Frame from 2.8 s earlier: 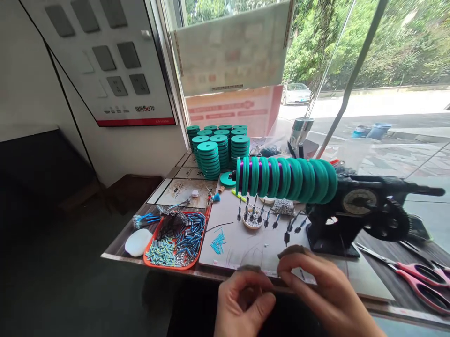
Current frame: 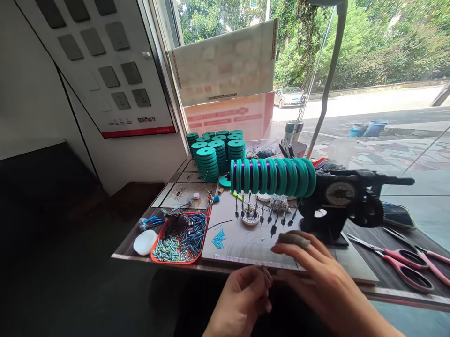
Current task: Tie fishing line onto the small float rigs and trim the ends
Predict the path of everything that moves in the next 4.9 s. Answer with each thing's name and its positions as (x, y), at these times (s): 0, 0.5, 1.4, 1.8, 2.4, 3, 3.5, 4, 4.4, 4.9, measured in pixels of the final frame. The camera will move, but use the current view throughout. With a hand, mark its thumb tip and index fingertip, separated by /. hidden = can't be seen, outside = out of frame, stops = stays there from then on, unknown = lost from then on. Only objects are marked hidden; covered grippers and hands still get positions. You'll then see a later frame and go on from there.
small blue float rig: (268, 274) hidden hidden hidden hidden (275, 305) (296, 313) (252, 288) (262, 294) (260, 290)
left hand: (268, 276)/(270, 292) (265, 285)/(267, 296) (265, 301)/(270, 310) (269, 302)/(272, 311) (276, 311)/(277, 317) (279, 310)/(276, 309) (298, 320)/(293, 318) (252, 287)/(254, 291) (261, 295)/(265, 297) (262, 291)/(262, 288)
right hand: (280, 267)/(272, 262) (263, 280)/(265, 289) (266, 289)/(271, 297) (267, 291)/(270, 300) (270, 294)/(273, 303) (334, 276)/(335, 272) unknown

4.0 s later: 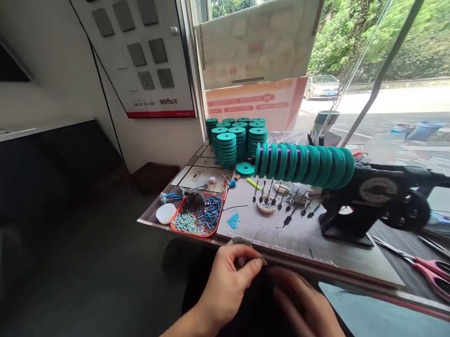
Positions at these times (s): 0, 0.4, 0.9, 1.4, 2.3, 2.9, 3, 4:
small blue float rig: (264, 261) (273, 268) (275, 262) (279, 275) (274, 268) (271, 263) (271, 265) (300, 288)
thin purple fishing line: hidden hidden (314, 232) hidden hidden hidden hidden (316, 257)
left hand: (264, 260)/(265, 264) (272, 268)/(276, 271) (278, 262)/(276, 261) (278, 277)/(271, 270) (265, 254)/(272, 262) (271, 260)/(276, 266) (274, 264)/(274, 268) (300, 288)/(300, 295)

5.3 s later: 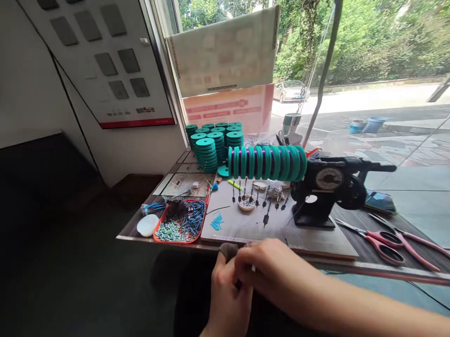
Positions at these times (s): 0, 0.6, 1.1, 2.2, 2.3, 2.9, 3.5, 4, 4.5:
small blue float rig: hidden hidden (244, 261) (253, 271) (255, 272) (249, 268) (243, 265) (245, 270) hidden
thin purple fishing line: hidden hidden hidden (279, 240) (279, 237) (272, 248) hidden hidden hidden
left hand: (251, 269)/(256, 281) (233, 258)/(240, 253) (243, 258)/(245, 269) (253, 275)/(249, 273) (255, 277)/(250, 276) (248, 274)/(256, 284) (242, 265)/(241, 267) (248, 274)/(243, 275) (232, 263)/(243, 265)
right hand: (248, 285)/(246, 297) (224, 231)/(225, 235) (239, 245)/(232, 248) (275, 301)/(250, 296) (271, 298)/(248, 296) (255, 312)/(266, 332) (242, 248)/(236, 253) (257, 299)/(248, 302) (213, 241)/(214, 246)

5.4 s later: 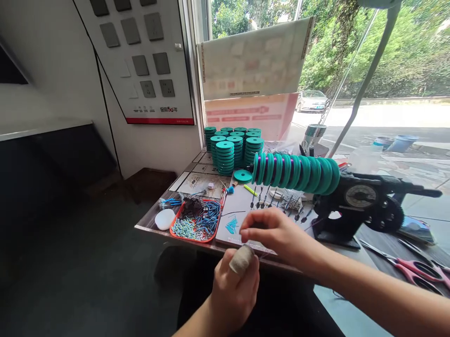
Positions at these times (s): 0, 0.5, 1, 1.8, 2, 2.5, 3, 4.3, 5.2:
thin purple fishing line: hidden hidden hidden hidden hidden (281, 260) hidden hidden (274, 267)
left hand: (255, 270)/(258, 258) (267, 276)/(260, 270) (269, 277)/(260, 273) (258, 276)/(266, 270) (259, 272)/(267, 276) (266, 277)/(260, 271) (255, 274)/(268, 272) (255, 269)/(260, 259) (266, 279)/(260, 272)
right hand: (237, 236)/(241, 243) (283, 292)/(267, 292) (282, 295)/(264, 289) (240, 249)/(244, 258) (231, 238)/(234, 246) (274, 286)/(261, 287) (258, 277)/(263, 291) (234, 236)/(242, 243) (289, 307)/(265, 293)

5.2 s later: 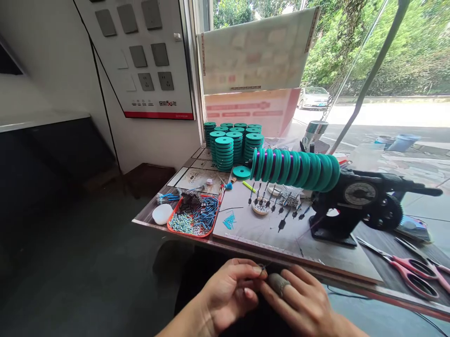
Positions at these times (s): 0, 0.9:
right hand: (283, 302)/(260, 288) (237, 238)/(243, 242)

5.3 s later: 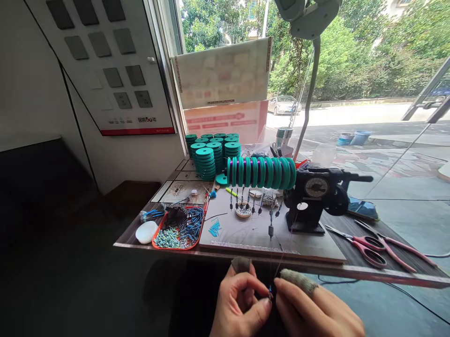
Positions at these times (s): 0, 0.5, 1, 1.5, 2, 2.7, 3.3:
small blue float rig: (270, 294) (269, 296) (266, 291) (261, 286) (263, 288) (263, 286) (260, 289)
thin purple fishing line: (278, 265) (279, 262) (277, 264) (275, 257) stops
left hand: (271, 302)/(269, 300) (274, 301)/(272, 301) (267, 292)/(265, 296) (260, 288)/(254, 285) (263, 291)/(260, 292) (264, 289)/(260, 292) (252, 306)/(255, 288)

